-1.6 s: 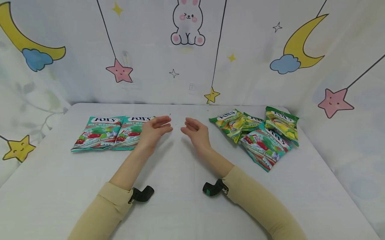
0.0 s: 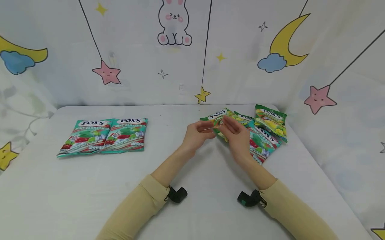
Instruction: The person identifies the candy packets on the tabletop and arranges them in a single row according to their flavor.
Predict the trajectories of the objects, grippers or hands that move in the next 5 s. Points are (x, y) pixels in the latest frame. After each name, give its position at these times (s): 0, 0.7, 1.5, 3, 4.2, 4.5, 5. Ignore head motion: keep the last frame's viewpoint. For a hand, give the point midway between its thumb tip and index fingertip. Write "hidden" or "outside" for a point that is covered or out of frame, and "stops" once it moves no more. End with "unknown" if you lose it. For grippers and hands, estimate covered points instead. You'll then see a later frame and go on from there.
left hand: (215, 129) (239, 133) (250, 129) (247, 131) stops
right hand: (224, 121) (255, 125) (278, 136) (277, 143) (274, 143) (274, 142) (273, 139)

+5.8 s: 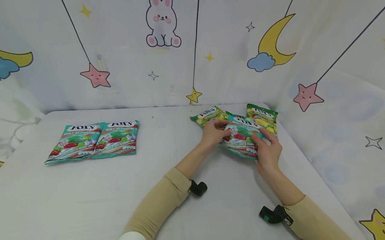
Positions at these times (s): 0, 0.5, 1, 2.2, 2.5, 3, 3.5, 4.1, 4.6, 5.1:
teal Fox's mint candy packet: (242, 136) (237, 134) (230, 131) (213, 128) (207, 127) (199, 128) (190, 129) (176, 131) (165, 133) (159, 136)
left hand: (232, 127) (226, 125) (220, 123) (202, 121) (196, 121) (188, 121) (179, 123) (164, 127) (152, 129) (145, 131)
right hand: (259, 129) (254, 127) (247, 124) (228, 119) (222, 119) (213, 119) (203, 119) (188, 121) (176, 122) (169, 125)

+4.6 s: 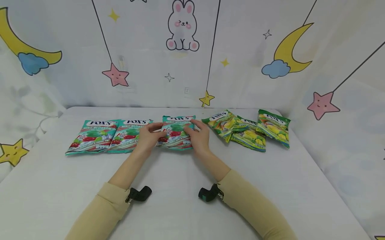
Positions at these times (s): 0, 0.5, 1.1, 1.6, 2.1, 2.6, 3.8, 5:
teal Fox's mint candy packet: (177, 133) (171, 135) (167, 136) stops
left hand: (165, 128) (159, 130) (156, 131) (154, 131) (154, 131) (154, 132) (162, 129) (198, 122)
right hand: (189, 123) (182, 125) (179, 127) (178, 129) (178, 130) (178, 131) (178, 130) (204, 118)

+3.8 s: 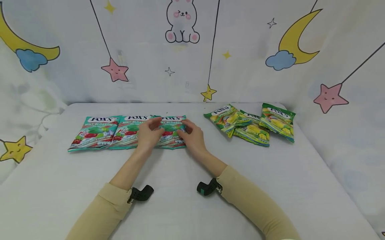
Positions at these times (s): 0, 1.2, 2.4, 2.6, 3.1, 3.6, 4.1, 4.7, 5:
left hand: (163, 124) (199, 117) (220, 117) (219, 118) stops
right hand: (179, 126) (206, 112) (244, 106) (244, 108) (242, 110) (241, 111) (239, 113) stops

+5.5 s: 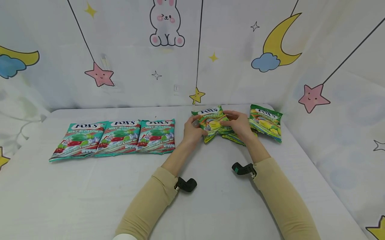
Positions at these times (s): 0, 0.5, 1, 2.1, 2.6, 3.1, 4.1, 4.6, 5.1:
green-yellow Fox's candy packet: (211, 123) (209, 124) (208, 124) (203, 125) (202, 126) (199, 126) (193, 132) stops
left hand: (205, 124) (204, 124) (202, 123) (197, 123) (195, 123) (192, 124) (186, 129) stops
right hand: (223, 117) (222, 117) (221, 118) (215, 120) (213, 120) (210, 122) (203, 127) (202, 129) (202, 130)

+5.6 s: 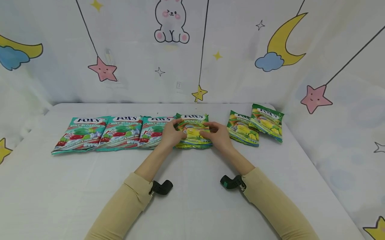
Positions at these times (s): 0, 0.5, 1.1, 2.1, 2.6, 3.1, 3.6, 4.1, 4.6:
left hand: (185, 128) (185, 127) (185, 124) (198, 123) (218, 122) (230, 123) (235, 124) stops
right hand: (203, 128) (202, 128) (202, 128) (211, 125) (231, 124) (247, 127) (256, 129) (260, 130) (256, 131)

